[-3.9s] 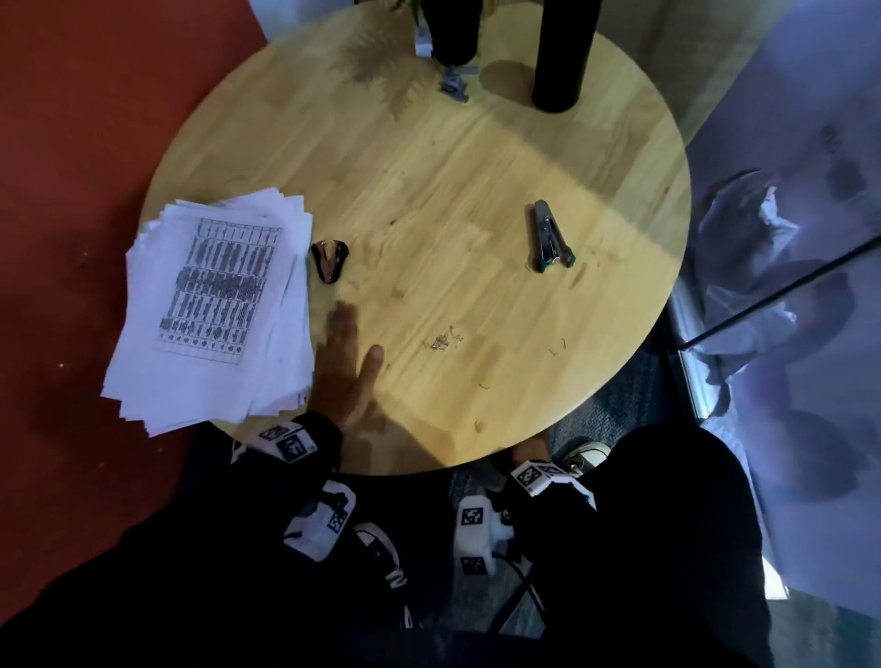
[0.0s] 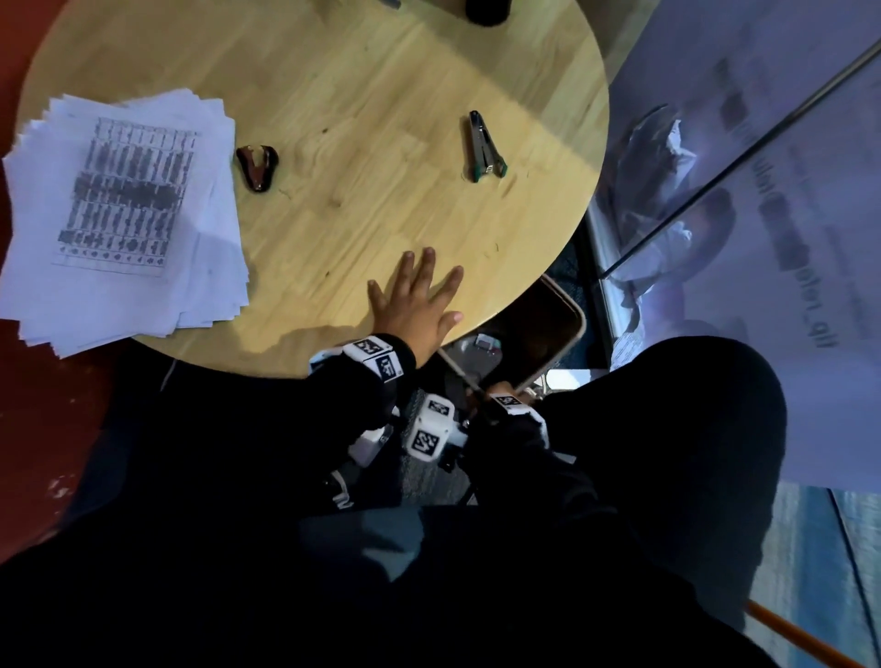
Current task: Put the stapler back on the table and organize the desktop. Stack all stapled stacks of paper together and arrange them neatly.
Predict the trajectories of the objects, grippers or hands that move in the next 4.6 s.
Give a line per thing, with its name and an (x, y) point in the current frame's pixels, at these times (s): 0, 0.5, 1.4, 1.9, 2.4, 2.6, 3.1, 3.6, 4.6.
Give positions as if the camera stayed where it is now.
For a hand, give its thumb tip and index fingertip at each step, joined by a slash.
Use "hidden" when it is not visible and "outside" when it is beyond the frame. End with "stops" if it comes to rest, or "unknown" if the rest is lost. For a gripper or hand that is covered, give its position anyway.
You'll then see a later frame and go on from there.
stack of printed paper: (127, 218) (127, 218) (127, 218) (141, 218) (140, 222) (155, 228) (196, 222) (259, 172) (309, 124)
left hand: (459, 312)/(458, 267) (458, 313)/(456, 266) (176, 199)/(172, 189) (69, 216)/(30, 246) (62, 259)/(67, 261) (94, 270)/(86, 288) (140, 257)/(137, 247) (163, 214)/(163, 179) (213, 182)/(187, 151)

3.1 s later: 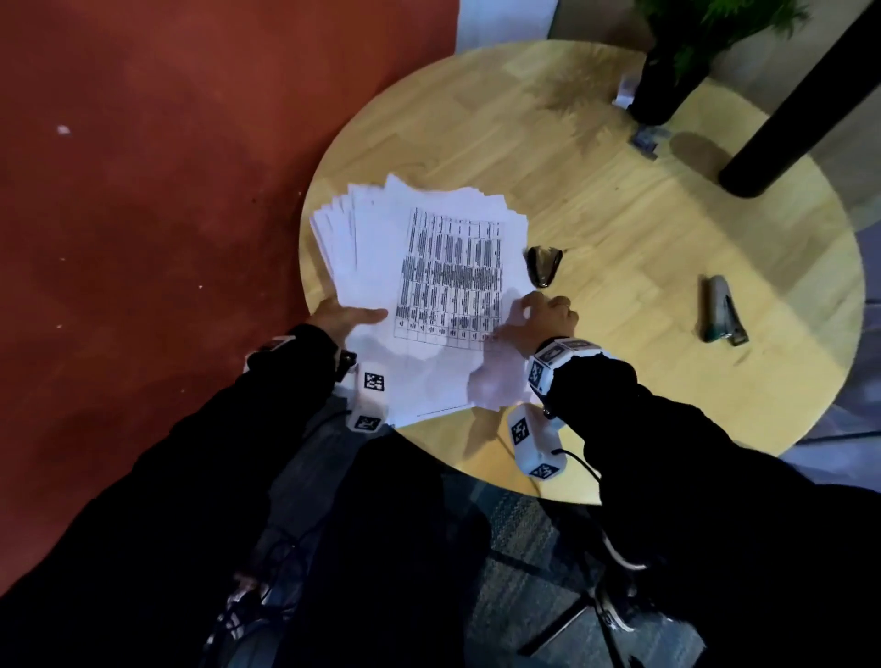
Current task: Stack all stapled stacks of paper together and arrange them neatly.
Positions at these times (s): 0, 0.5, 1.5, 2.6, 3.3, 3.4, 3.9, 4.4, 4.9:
stack of printed paper: (427, 296) (529, 289) (605, 272) (635, 325) (599, 311) (596, 300) (617, 283) (618, 294) (603, 307)
left hand: (383, 318)/(376, 305) (466, 316)/(461, 278) (530, 309)/(518, 277) (592, 352)/(578, 277) (572, 345)/(539, 282) (568, 336)/(531, 275) (564, 142)/(485, 95) (582, 148)/(466, 129) (492, 145)/(441, 146)
right hand: (495, 331)/(526, 305) (595, 294)/(610, 297) (674, 373)/(696, 356) (762, 375)/(780, 297) (679, 359)/(718, 324) (683, 343)/(718, 311) (690, 329)/(709, 296) (723, 291)/(796, 238) (795, 261)/outside

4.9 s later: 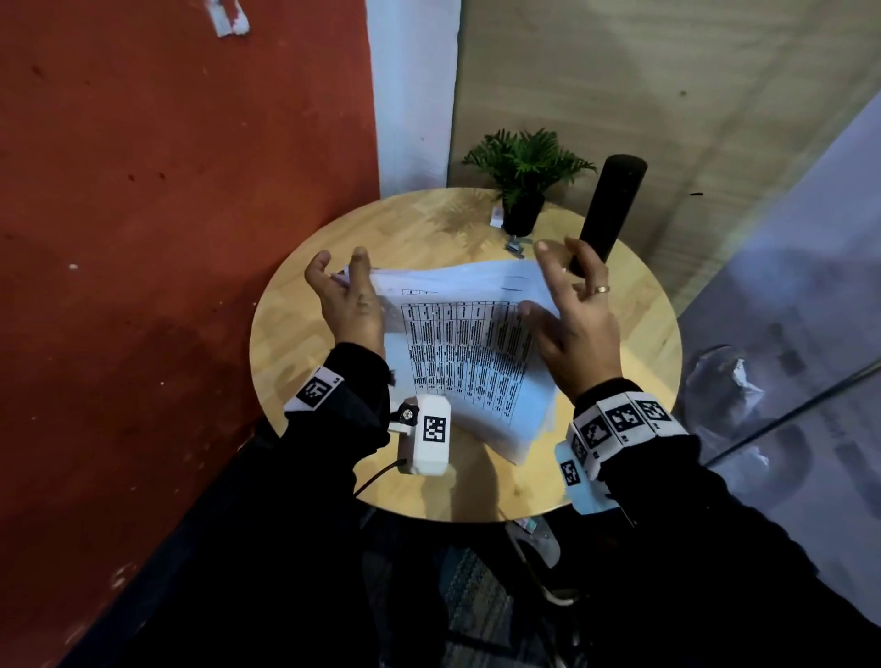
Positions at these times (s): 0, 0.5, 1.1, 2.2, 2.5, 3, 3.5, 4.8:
left hand: (359, 254)/(334, 257) (419, 330)/(372, 299) (415, 369)/(387, 337) (337, 262)/(361, 268) (403, 292)/(371, 288) (355, 268)/(347, 294) (346, 260)/(346, 274) (385, 285)/(358, 288)
right hand: (527, 300)/(544, 242) (519, 328)/(572, 295) (504, 371)/(523, 340) (505, 339)/(583, 280) (521, 360)/(521, 332) (481, 328)/(535, 263) (485, 326)/(523, 272) (518, 320)/(558, 281)

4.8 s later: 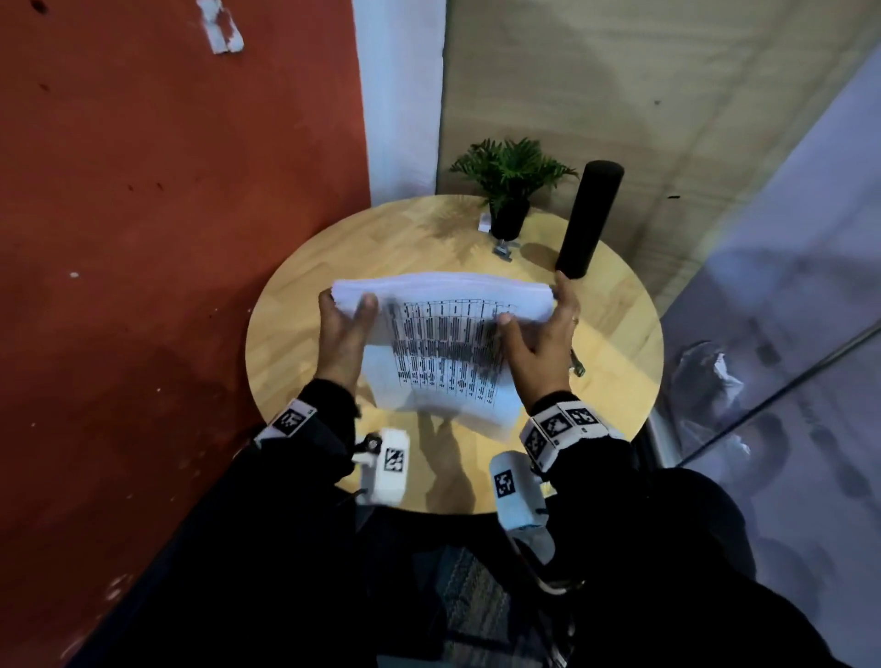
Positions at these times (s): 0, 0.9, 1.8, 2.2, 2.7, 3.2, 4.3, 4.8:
stack of printed paper: (443, 348) (436, 330) (443, 346) (455, 354) (463, 364) (461, 362) (480, 336) (481, 332)
metal stapler with green tips: (575, 362) (568, 348) (563, 354) (561, 342) (562, 360) (574, 326) (399, 295) (379, 281)
left hand: (377, 283)/(351, 289) (382, 341)/(375, 323) (384, 356)/(365, 335) (390, 362)/(376, 341) (382, 323)/(373, 307) (377, 325)/(374, 312) (374, 333)/(379, 328) (368, 341)/(378, 330)
right hand: (504, 314)/(540, 277) (550, 360)/(567, 350) (526, 356)/(522, 302) (531, 316)/(550, 319) (536, 332)/(549, 342) (545, 300)/(553, 284) (393, 240)/(406, 286) (363, 243)/(386, 274)

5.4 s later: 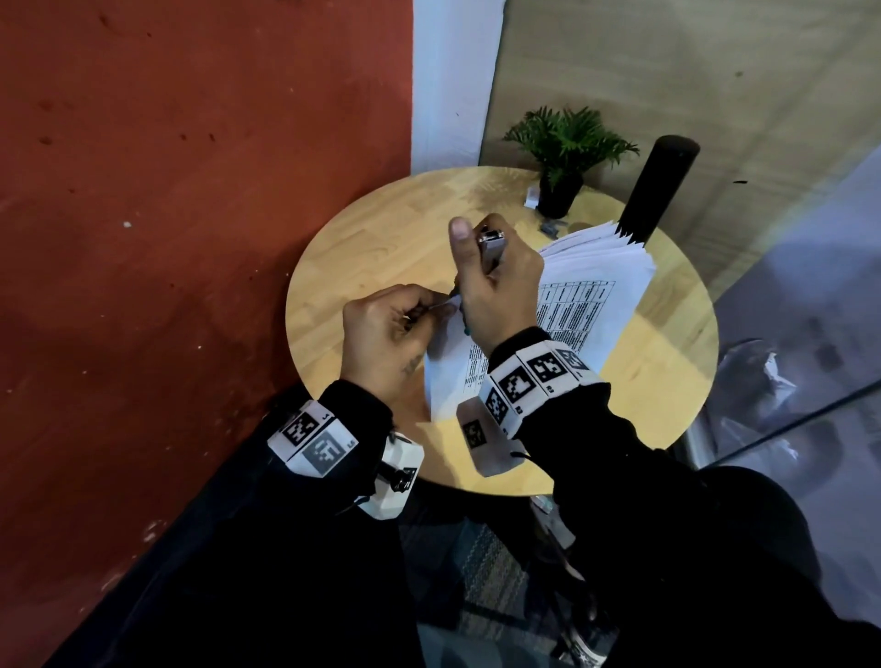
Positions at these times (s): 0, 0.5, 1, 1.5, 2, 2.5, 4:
stack of printed paper: (553, 311) (537, 304) (534, 297) (528, 299) (511, 320) (504, 341) (512, 376)
metal stapler with green tips: (486, 256) (464, 262) (464, 266) (476, 257) (615, 344) (610, 344) hidden
left hand: (436, 304)/(445, 301) (439, 318)/(446, 305) (464, 335)/(458, 318) (465, 337)/(472, 309) (456, 304)/(456, 300) (432, 302)/(436, 288) (447, 376)/(445, 344)
right hand: (457, 219)/(471, 257) (428, 230)/(456, 263) (427, 232)/(456, 271) (437, 222)/(476, 264) (586, 313)/(580, 314) (561, 332)/(576, 321) (554, 383)/(556, 390)

